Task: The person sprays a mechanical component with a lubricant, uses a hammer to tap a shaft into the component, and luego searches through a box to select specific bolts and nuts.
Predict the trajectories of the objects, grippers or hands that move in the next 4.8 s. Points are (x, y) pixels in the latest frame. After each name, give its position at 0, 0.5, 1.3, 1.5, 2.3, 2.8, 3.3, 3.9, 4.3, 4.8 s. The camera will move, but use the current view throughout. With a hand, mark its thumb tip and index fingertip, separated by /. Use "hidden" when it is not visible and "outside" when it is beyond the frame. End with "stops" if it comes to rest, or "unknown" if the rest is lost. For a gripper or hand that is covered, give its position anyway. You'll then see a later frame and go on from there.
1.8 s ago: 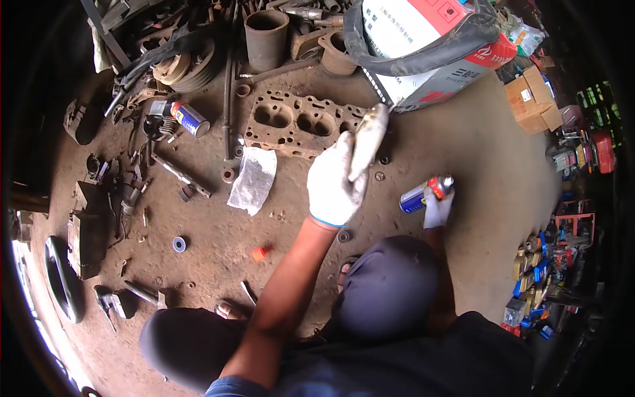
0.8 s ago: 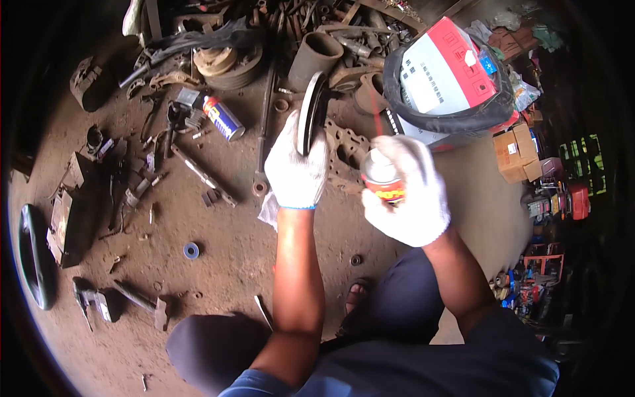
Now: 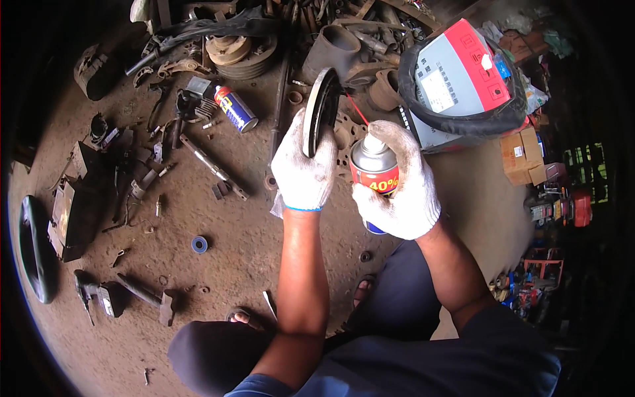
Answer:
round metal brake plate: (320, 111) (323, 112) (320, 114) (322, 114) (353, 137) (437, 155) (434, 177) (408, 219) (399, 175) (390, 170)
lubricant spray can with red straw: (375, 179) (373, 178) (380, 191) (380, 188) (440, 237) (437, 240) (442, 239) stops
left hand: (327, 129)/(311, 110) (326, 131)/(314, 114) (327, 129)/(313, 112) (329, 130)/(314, 111) (322, 136)/(322, 126) (394, 169)/(403, 141) (403, 191)/(418, 169) (391, 209)/(375, 183) (353, 178)/(345, 173) (358, 173)/(353, 178)
right hand: (362, 184)/(381, 129) (358, 188)/(377, 125) (364, 201)/(380, 147) (363, 196)/(382, 141) (442, 234)/(456, 228) (442, 245)/(455, 238) (458, 189)/(420, 183) (410, 223)/(399, 216) (385, 171)/(384, 159) (384, 165)/(390, 157)

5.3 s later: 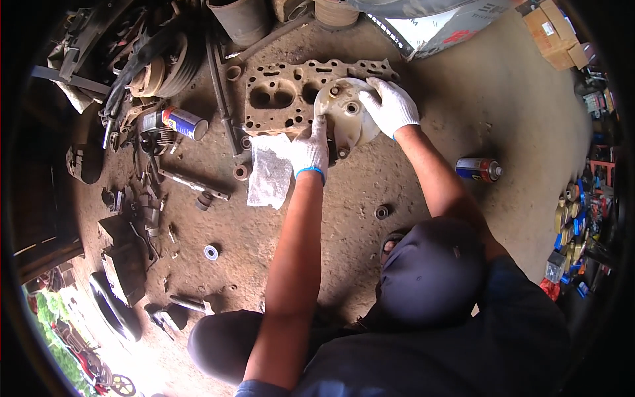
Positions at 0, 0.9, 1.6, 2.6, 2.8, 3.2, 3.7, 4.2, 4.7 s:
short sledge hammer: (196, 305) (196, 305) (196, 305) (202, 214) (226, 109) (407, 73) (501, 112) (496, 130) (502, 130)
thick steel shaft: (193, 185) (193, 185) (193, 185) (193, 185) (193, 185) (194, 183) (140, 82) (335, 31) (362, 21)
left hand: (318, 116)/(318, 128) (338, 116)/(335, 131) (110, 315)/(106, 304) (227, 215)/(221, 201) (266, 184)/(266, 159) (204, 187)/(206, 179) (163, 86)/(168, 89) (379, 5)/(365, 33) (398, 35)/(387, 41)
right hand: (363, 93)/(370, 80) (347, 116)/(352, 77) (339, 117)/(341, 81) (259, 136)/(249, 170) (271, 103)/(261, 108) (417, 92)/(404, 84) (490, 130)/(471, 92) (489, 138)/(467, 130) (483, 157)/(472, 141)

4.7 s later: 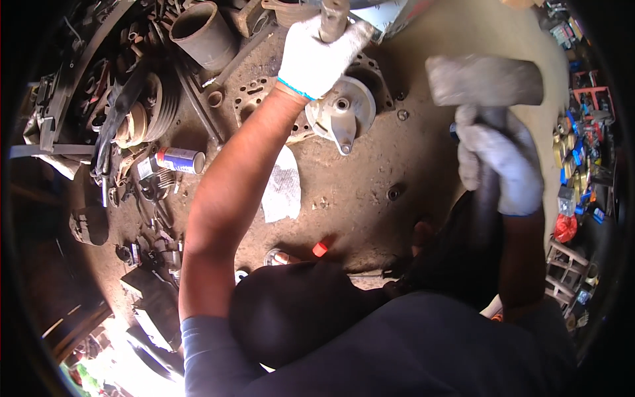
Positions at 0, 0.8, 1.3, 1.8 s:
short sledge hammer: (487, 99) (515, 74) (516, 60) (476, 61)
left hand: (369, 29)/(358, 36) (350, 34)/(343, 37) (360, 30)/(350, 34) (351, 33)/(339, 32)
right hand: (475, 125)/(462, 113) outside unknown

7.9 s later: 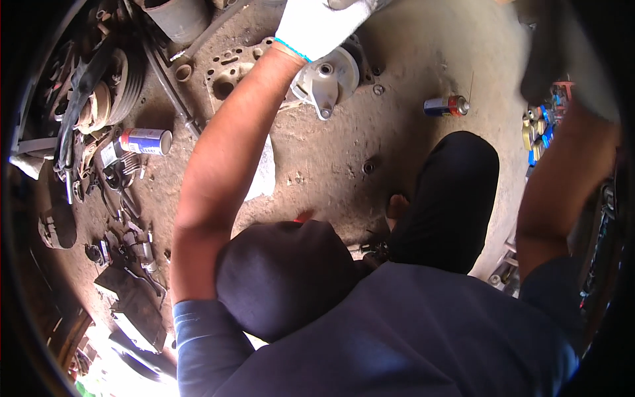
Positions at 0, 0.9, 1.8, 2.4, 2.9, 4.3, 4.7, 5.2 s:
short sledge hammer: (541, 55) (370, 71) (289, 170) (286, 185) (299, 181) (468, 60) (452, 65) (431, 55)
thick steel shaft: (337, 4) (159, 249) (158, 172) stops
thin steel punch rod: hidden hidden hidden hidden (165, 44) (309, 2) (307, 10) (312, 13)
left hand: outside (177, 181)/(182, 190) (172, 199)/(160, 197) (176, 53)/(170, 54) (160, 41)/(164, 57) outside/(329, 11) (336, 4)/(323, 23) (343, 15)/(334, 28)
right hand: outside (387, 90)/(379, 89) (297, 184)/(317, 168) (292, 187)/(310, 182) (302, 188)/(317, 186) (463, 78)/(448, 75) (444, 90)/(433, 82) (423, 84)/(415, 77)

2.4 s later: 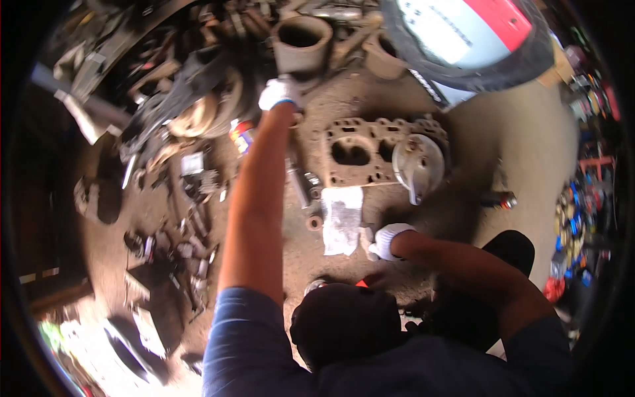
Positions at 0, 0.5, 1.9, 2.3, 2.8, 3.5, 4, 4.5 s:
short sledge hammer: (371, 243) (383, 242) (538, 181) (529, 186) (519, 177) (516, 161) (542, 192) hidden
thin steel punch rod: hidden (291, 73) (449, 106) (448, 114) (452, 119) (452, 114) (457, 112) (455, 109)
left hand: (303, 88)/(295, 86) (289, 69)/(285, 84) (468, 108)/(458, 117) (467, 115)/(454, 127) (470, 128)/(460, 135) (466, 119)/(463, 116) (476, 124)/(475, 121) (470, 121)/(465, 123)
right hand: (378, 246)/(391, 246) (385, 249)/(395, 251) (532, 194)/(523, 190) (521, 203)/(515, 195) (510, 196)/(506, 190) (507, 178)/(507, 174) (527, 125)/(522, 128) unknown

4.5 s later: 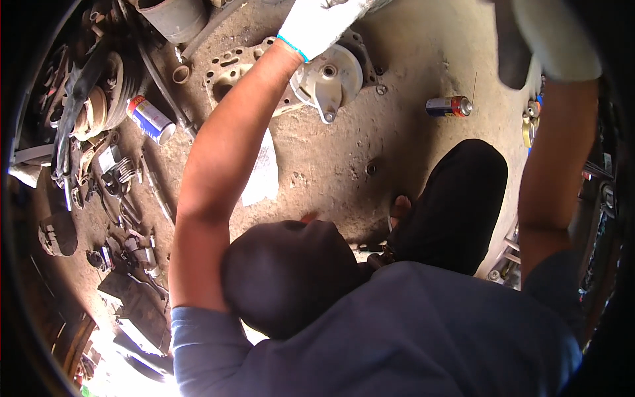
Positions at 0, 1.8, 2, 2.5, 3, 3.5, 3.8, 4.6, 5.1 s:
round metal brake plate: (327, 77) (327, 77) (327, 77) (327, 77) (327, 77) (327, 77) (327, 77) (275, 252) (266, 386)
short sledge hammer: hidden (462, 102) (502, 108) (518, 112) (480, 107) (427, 95) (398, 161) (404, 143) (404, 143)
thin steel punch rod: (332, 4) (320, 2) (332, 8) (328, 5) (324, 22) (249, 128) (184, 204) (181, 231) (181, 231)
small metal cam pin: hidden hidden hidden hidden hidden hidden hidden (318, 71) (302, 160)
left hand: (356, 12)/(354, 17) (345, 10)/outside (346, 16)/outside (345, 16)/(353, 3) (357, 22)/(339, 44) (281, 104)/(273, 120) (195, 193)/(195, 196) (301, 259)/(232, 260) (257, 386)/(258, 368)

